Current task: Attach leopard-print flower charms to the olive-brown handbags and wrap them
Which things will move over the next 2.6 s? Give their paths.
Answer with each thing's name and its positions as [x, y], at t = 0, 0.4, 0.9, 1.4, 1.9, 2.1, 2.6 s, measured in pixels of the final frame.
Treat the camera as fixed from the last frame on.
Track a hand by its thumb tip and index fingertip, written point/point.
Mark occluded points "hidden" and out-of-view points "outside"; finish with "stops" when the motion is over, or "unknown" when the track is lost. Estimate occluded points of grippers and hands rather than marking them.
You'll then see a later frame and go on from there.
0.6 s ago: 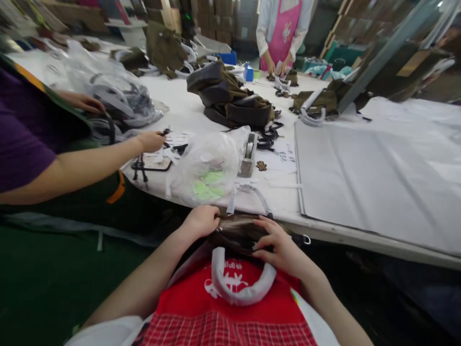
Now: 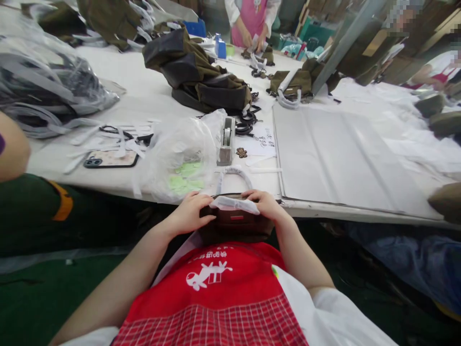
olive-brown handbag with white-wrapped handles: [235, 221] [233, 215] [232, 213] [231, 215] [232, 211] [232, 210] [231, 214]
left hand: [212, 214]/[217, 207] [218, 194]/[210, 201] [219, 188]/[214, 185] [223, 186]/[217, 184] [221, 185]/[214, 188] stops
right hand: [244, 205]/[244, 206] [259, 192]/[257, 190] [251, 195]/[253, 193] [252, 192]/[254, 193] [252, 192]/[253, 193] [251, 192]/[252, 193] [263, 184]/[260, 184]

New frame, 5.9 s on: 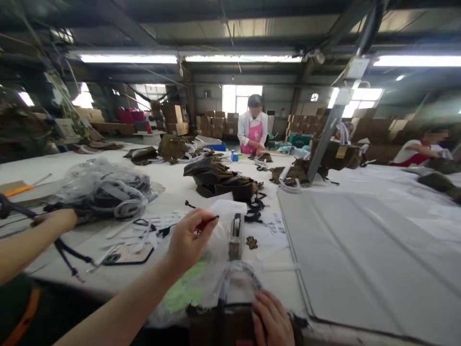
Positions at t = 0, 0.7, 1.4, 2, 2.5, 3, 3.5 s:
leopard-print flower charm with ring and cord: [202, 227] outside outside outside outside outside outside
left hand: [215, 224]/[216, 226] outside outside [227, 340]/outside outside outside [261, 325]/[260, 320]

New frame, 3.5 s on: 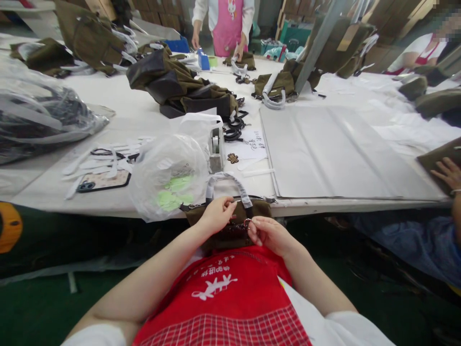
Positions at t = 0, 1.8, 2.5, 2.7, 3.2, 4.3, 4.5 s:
leopard-print flower charm with ring and cord: [241, 228] hidden [241, 215] [240, 218] [247, 221] stops
left hand: [239, 206]/[239, 204] [243, 204]/[239, 203] [233, 216]/[235, 206] [234, 214]/[236, 211] [236, 222]/[235, 225] [232, 217]/[235, 214] [236, 213]/[239, 212]

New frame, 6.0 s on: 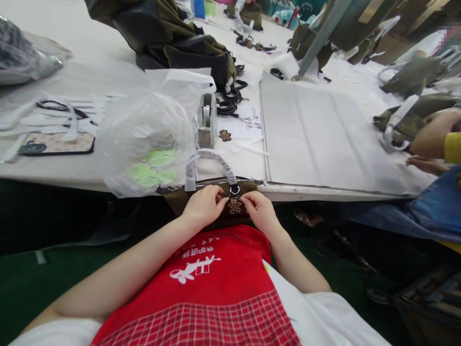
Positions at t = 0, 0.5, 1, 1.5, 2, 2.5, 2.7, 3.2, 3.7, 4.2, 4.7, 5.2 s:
leopard-print flower charm with ring and cord: [235, 205] [232, 213] [228, 211] [226, 211] [226, 211] [232, 209] [234, 205] [233, 203] [232, 199] [229, 197] [230, 205] [232, 203]
left hand: [227, 199]/[223, 197] [235, 204]/[232, 204] [235, 204]/[232, 203] [235, 204]/[232, 202] [235, 204]/[231, 202] [231, 201]/[232, 203] [229, 194]/[229, 203] [226, 193]/[228, 191] [225, 188]/[225, 192] [223, 178]/[224, 181] [223, 193]/[225, 197] [230, 194]/[233, 189]
right hand: [243, 201]/[240, 203] [238, 212]/[237, 217] [249, 206]/[242, 206] [247, 206]/[241, 207] [245, 205]/[239, 207] [242, 204]/[237, 206] [240, 201]/[235, 203] [237, 196]/[232, 200] [237, 193]/[234, 197] [235, 190]/[232, 194] [235, 194]/[234, 196] [240, 192]/[237, 199]

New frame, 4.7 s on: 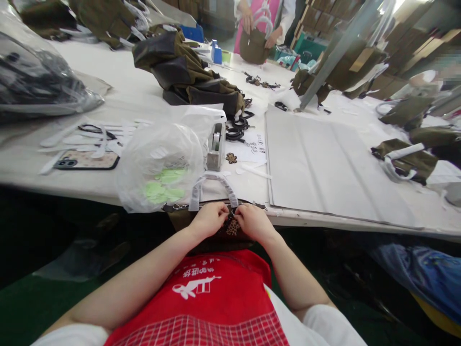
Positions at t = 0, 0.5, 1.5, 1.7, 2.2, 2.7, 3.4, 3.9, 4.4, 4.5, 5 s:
leopard-print flower charm with ring and cord: [232, 226] [235, 225] [244, 236] [244, 237] [235, 233] [241, 237] [236, 221] [238, 229] [242, 235] [243, 237] [243, 242]
left hand: [226, 214]/[228, 217] [233, 215]/[236, 210] [232, 225]/[237, 218] [232, 226]/[237, 220] [230, 226]/[233, 224] [236, 225]/[238, 225] [235, 220]/[237, 217] [237, 212]/[236, 217] [243, 227]/[242, 237] [244, 229]/[244, 239] [243, 235]/[244, 244]
right hand: [237, 216]/[236, 217] [242, 214]/[240, 220] [238, 222]/[235, 227] [237, 224]/[236, 227] [240, 223]/[237, 220] [240, 221]/[239, 225] [240, 214]/[238, 218] [244, 221]/[244, 216] [248, 232]/[239, 231] [248, 235]/[239, 233] [244, 238]/[241, 246]

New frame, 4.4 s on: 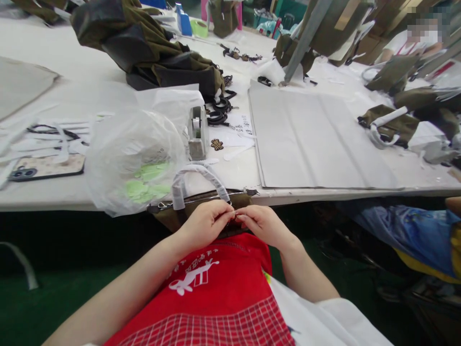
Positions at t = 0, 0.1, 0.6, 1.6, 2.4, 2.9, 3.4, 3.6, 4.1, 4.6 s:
olive-brown handbag with white-wrapped handles: [202, 210] [202, 210] [202, 210] [202, 210] [202, 210] [202, 210] [202, 210] [202, 210] [206, 214] [213, 217]
leopard-print flower charm with ring and cord: [234, 221] [235, 223] [235, 228] [227, 213] [226, 217] [227, 216] [231, 218] [233, 215] [236, 212] [244, 205]
left hand: [233, 214]/[234, 223] [235, 216]/[236, 225] [235, 221]/[237, 229] [224, 218]/[221, 214] [227, 211]/[223, 215] [229, 216]/[232, 224] [234, 218]/[232, 228] [230, 211]/[230, 225] [216, 216]/[209, 234] [230, 201]/[234, 210]
right hand: [240, 218]/[231, 217] [240, 220]/[231, 220] [236, 224]/[234, 232] [231, 213]/[234, 212] [223, 211]/[228, 210] [228, 214]/[232, 215] [228, 226]/[232, 216] [229, 223]/[233, 212] [237, 211]/[234, 204] [245, 208]/[241, 199]

